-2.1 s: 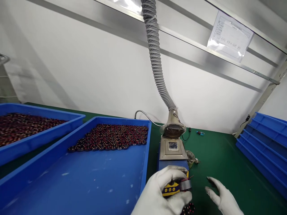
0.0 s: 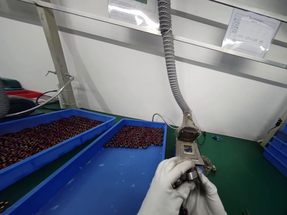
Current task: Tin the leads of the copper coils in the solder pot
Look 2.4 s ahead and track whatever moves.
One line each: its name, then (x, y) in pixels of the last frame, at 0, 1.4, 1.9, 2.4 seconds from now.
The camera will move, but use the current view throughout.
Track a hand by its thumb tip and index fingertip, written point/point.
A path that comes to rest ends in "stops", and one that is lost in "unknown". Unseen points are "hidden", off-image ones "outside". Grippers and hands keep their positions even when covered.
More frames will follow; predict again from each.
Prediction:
ring-shaped copper coil: (192, 174) (192, 173) (192, 177) (188, 184)
left hand: (188, 183)/(194, 165) (175, 170)/(179, 163) (181, 169)/(181, 158) (183, 171)/(183, 160)
right hand: (197, 173)/(188, 168) (189, 179)/(196, 177) (189, 181)/(193, 188) (184, 187)/(190, 194)

